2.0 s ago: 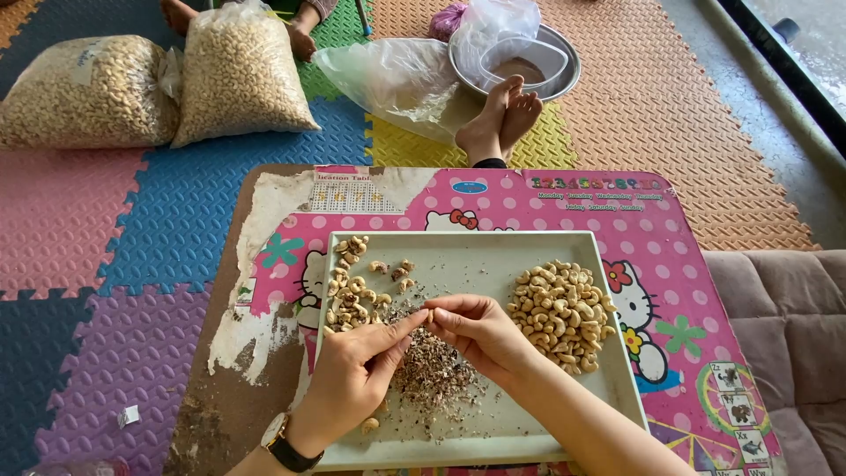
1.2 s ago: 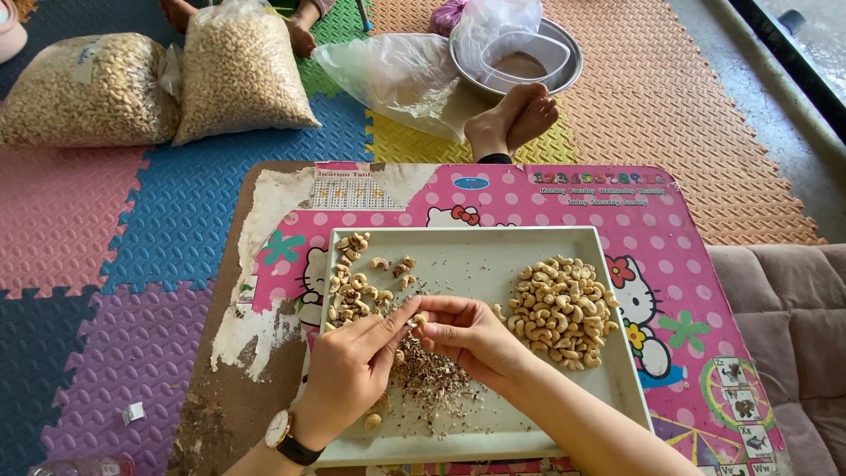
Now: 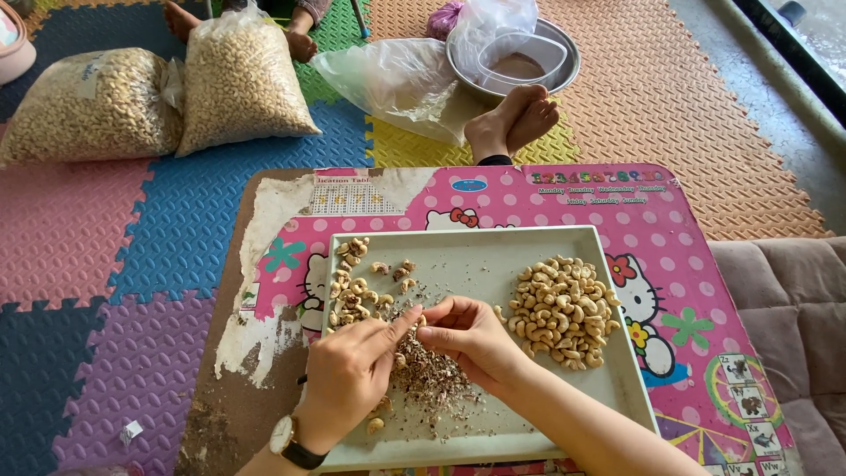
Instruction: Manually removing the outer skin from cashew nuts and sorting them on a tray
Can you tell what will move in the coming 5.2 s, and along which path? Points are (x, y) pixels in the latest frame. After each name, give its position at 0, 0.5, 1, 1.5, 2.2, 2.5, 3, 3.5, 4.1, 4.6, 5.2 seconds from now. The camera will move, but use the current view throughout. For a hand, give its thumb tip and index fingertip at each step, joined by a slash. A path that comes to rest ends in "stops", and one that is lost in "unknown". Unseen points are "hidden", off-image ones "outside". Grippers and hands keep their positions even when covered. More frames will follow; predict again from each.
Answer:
pale cashew nut: (420, 321) (419, 324) (421, 320) (424, 321) (423, 318) (425, 316) (424, 314) (424, 313) (424, 312) (420, 321) (537, 301)
left hand: (388, 340)/(419, 304) (387, 339)/(418, 309) (395, 341)/(420, 302) (385, 341)/(416, 303) (386, 339)/(415, 302) (381, 335)/(415, 301) (386, 338)/(415, 300) (388, 342)/(418, 299) (380, 331)/(417, 300) (376, 342)/(410, 303) (391, 345)/(403, 313)
right hand: (430, 334)/(430, 320) (425, 339)/(431, 323) (435, 322)/(420, 312) (436, 324)/(421, 311) (436, 320)/(420, 310) (436, 314)/(425, 318) (438, 311)/(425, 317) (436, 314)/(421, 313) (437, 308)/(423, 315) (434, 324)/(418, 318) (543, 311)/(536, 301)

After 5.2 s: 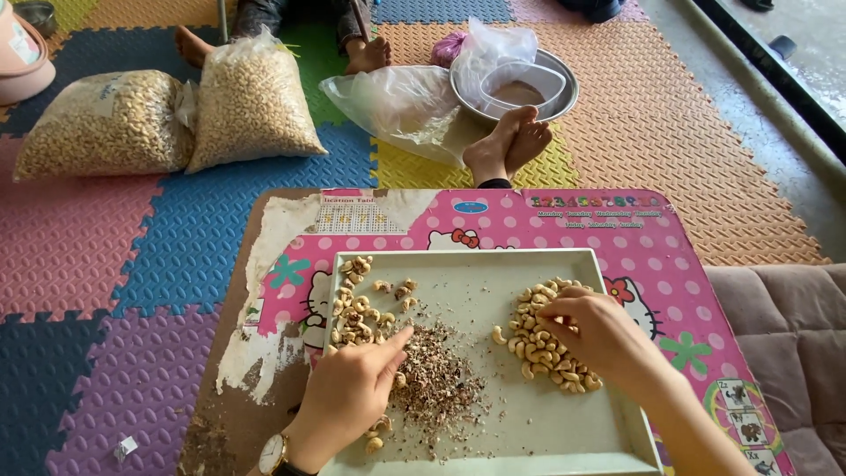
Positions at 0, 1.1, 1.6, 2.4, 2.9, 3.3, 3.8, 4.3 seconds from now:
small black-handled peeling knife: hidden (369, 390) (375, 391) (381, 366) (380, 368) (376, 373) (375, 372) (370, 368)
cashew nut with brown skin patches: hidden hidden (369, 259) (437, 334) (441, 337) (439, 342) stops
left hand: (396, 358)/(409, 327) (408, 400)/(413, 395) (413, 401)/(415, 401) (423, 365)/(442, 320) (415, 358)/(426, 310) (422, 365)/(440, 325) (422, 363)/(438, 321) (404, 356)/(433, 320)
right hand: (547, 328)/(539, 318) (369, 268)/(374, 263) (374, 267)/(374, 263) (450, 335)/(435, 332) stops

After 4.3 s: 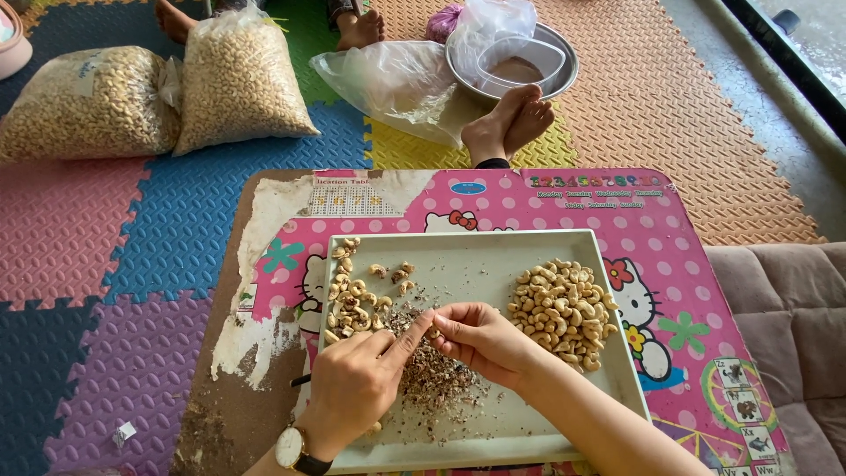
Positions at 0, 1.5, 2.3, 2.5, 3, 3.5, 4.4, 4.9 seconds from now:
left hand: (398, 344)/(426, 307) (393, 338)/(427, 312) (408, 344)/(419, 304) (414, 352)/(429, 314) (417, 356)/(436, 316) (409, 349)/(431, 308) (409, 344)/(428, 305) (406, 339)/(423, 305)

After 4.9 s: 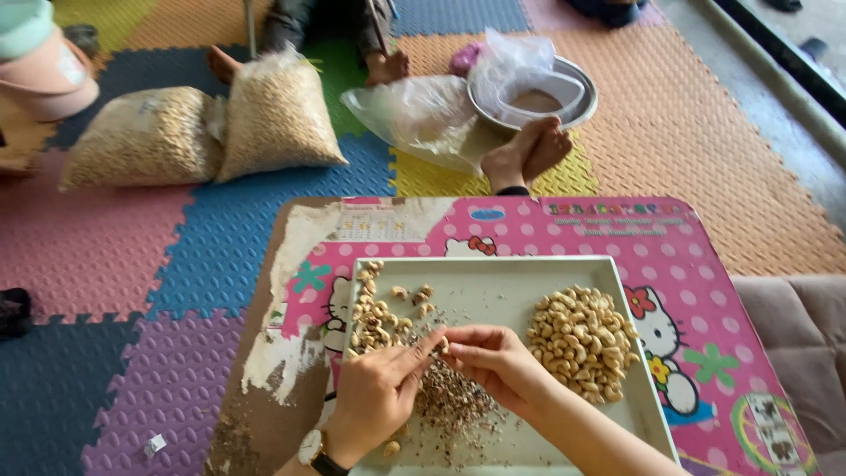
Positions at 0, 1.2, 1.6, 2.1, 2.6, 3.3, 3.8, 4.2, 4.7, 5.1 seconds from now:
left hand: (424, 358)/(440, 324) (414, 364)/(441, 331) (421, 370)/(442, 329) (424, 369)/(441, 325) (410, 363)/(439, 325) (420, 367)/(441, 332) (409, 364)/(439, 338) (420, 365)/(437, 331) (410, 366)/(440, 329) (403, 359)/(436, 326)
right hand: (458, 351)/(445, 336) (444, 360)/(440, 345) (445, 367)/(441, 339) (446, 368)/(440, 339) (445, 363)/(441, 339) (443, 366)/(440, 343) (443, 366)/(439, 348) (452, 355)/(439, 341) stops

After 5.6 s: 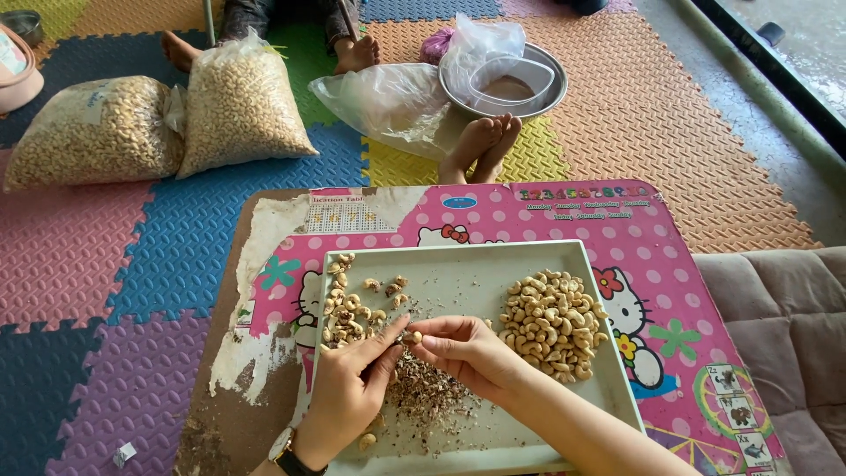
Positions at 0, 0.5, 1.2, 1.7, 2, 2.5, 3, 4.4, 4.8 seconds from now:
small black-handled peeling knife: (362, 365) (361, 368) (361, 366) (363, 368) (362, 368) (356, 362) (359, 365) (370, 371) (374, 380)
left hand: (396, 356)/(406, 315) (396, 356)/(414, 316) (390, 363)/(421, 327) (406, 363)/(416, 317) (403, 361)/(421, 321) (392, 356)/(417, 321) (388, 357)/(415, 321) (408, 368)/(421, 332) (417, 370)/(411, 318)

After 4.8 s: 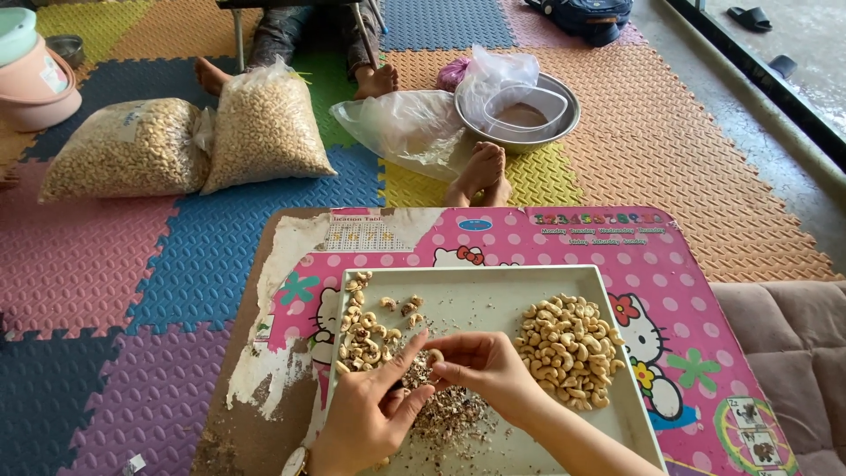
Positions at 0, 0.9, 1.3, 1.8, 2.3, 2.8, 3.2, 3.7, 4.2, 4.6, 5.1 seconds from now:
small black-handled peeling knife: (386, 394) (375, 395) (376, 395) (377, 394) (378, 392) (372, 396) (373, 395) (369, 387) stops
left hand: (428, 385)/(423, 333) (403, 388)/(402, 391) (420, 394)/(415, 395) (409, 373)/(407, 369) (415, 382)/(427, 336) (412, 387)/(429, 339) (409, 386)/(430, 343) (400, 381)/(426, 339) (409, 386)/(429, 343) (401, 382)/(427, 343) (410, 383)/(433, 341)

